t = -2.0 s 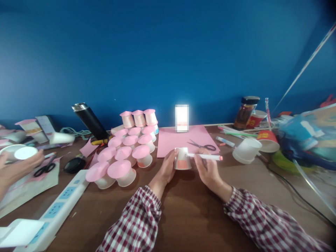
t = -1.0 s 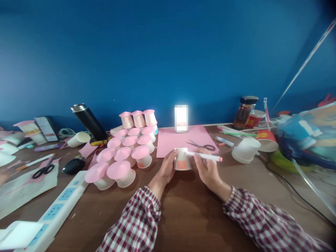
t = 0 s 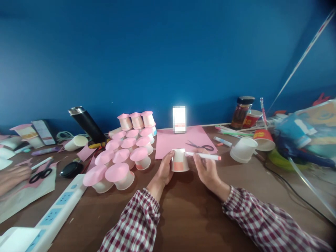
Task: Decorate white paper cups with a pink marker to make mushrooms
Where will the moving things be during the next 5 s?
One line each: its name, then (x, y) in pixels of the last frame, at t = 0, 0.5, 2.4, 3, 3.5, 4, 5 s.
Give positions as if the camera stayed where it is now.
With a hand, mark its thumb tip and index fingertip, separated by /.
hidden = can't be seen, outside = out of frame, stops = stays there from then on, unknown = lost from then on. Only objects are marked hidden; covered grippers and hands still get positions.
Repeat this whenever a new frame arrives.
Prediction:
white paper cup with pink markings: (180, 160) (179, 160) (180, 159) (180, 160) (180, 159) (180, 160) (175, 154)
left hand: (174, 151)/(179, 153) (174, 151)/(177, 153) (174, 151)/(178, 153) (175, 151)/(179, 153) (174, 151)/(178, 153) (174, 151)/(178, 153) (168, 147)/(176, 149)

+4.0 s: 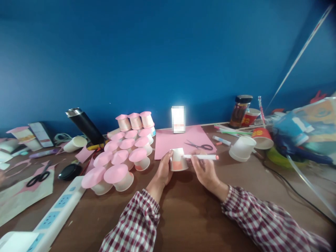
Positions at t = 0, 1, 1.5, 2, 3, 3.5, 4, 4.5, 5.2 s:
white paper cup with pink markings: (179, 160) (174, 154) (177, 153) (179, 153) (181, 154) stops
left hand: (173, 151)/(176, 153) (167, 147)/(175, 149) (172, 150)/(177, 150) (178, 152)/(181, 150) (182, 156)/(181, 150) stops

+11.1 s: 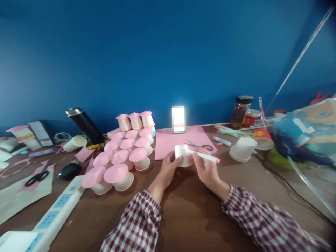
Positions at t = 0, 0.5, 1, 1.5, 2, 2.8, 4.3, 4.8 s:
right hand: (194, 154)/(192, 152) (194, 153)/(192, 152) (194, 154)/(192, 157) (193, 155)/(190, 155) (192, 155)/(190, 155) (195, 153)/(193, 153) (193, 154)/(192, 158) (192, 155)/(191, 158)

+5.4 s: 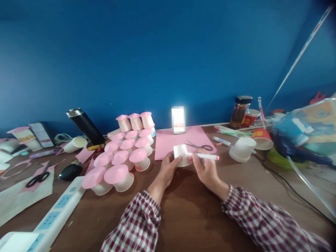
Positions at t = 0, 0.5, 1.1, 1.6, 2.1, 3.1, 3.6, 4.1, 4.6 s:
white paper cup with pink markings: (182, 155) (180, 154) (175, 150) (177, 149) (176, 149) (171, 151) (175, 152) (179, 151) (178, 150)
pink marker with white barrel: (203, 156) (207, 152) (199, 159) (196, 159) (194, 159) (190, 159) stops
left hand: (182, 156)/(182, 150) (179, 154)/(181, 151) (169, 149)/(176, 148) (171, 150)/(176, 148) (168, 148)/(176, 148) (169, 153)/(172, 152) (171, 155)/(174, 156) (174, 155)/(177, 155) (172, 156)/(171, 152)
right hand: (194, 154)/(192, 156) (199, 149)/(197, 151) (193, 156)/(189, 152) (187, 158)/(188, 153) (187, 158)/(185, 153) (182, 163)/(184, 151) (184, 163)/(182, 160) (186, 162)/(184, 162) (187, 161)/(185, 161)

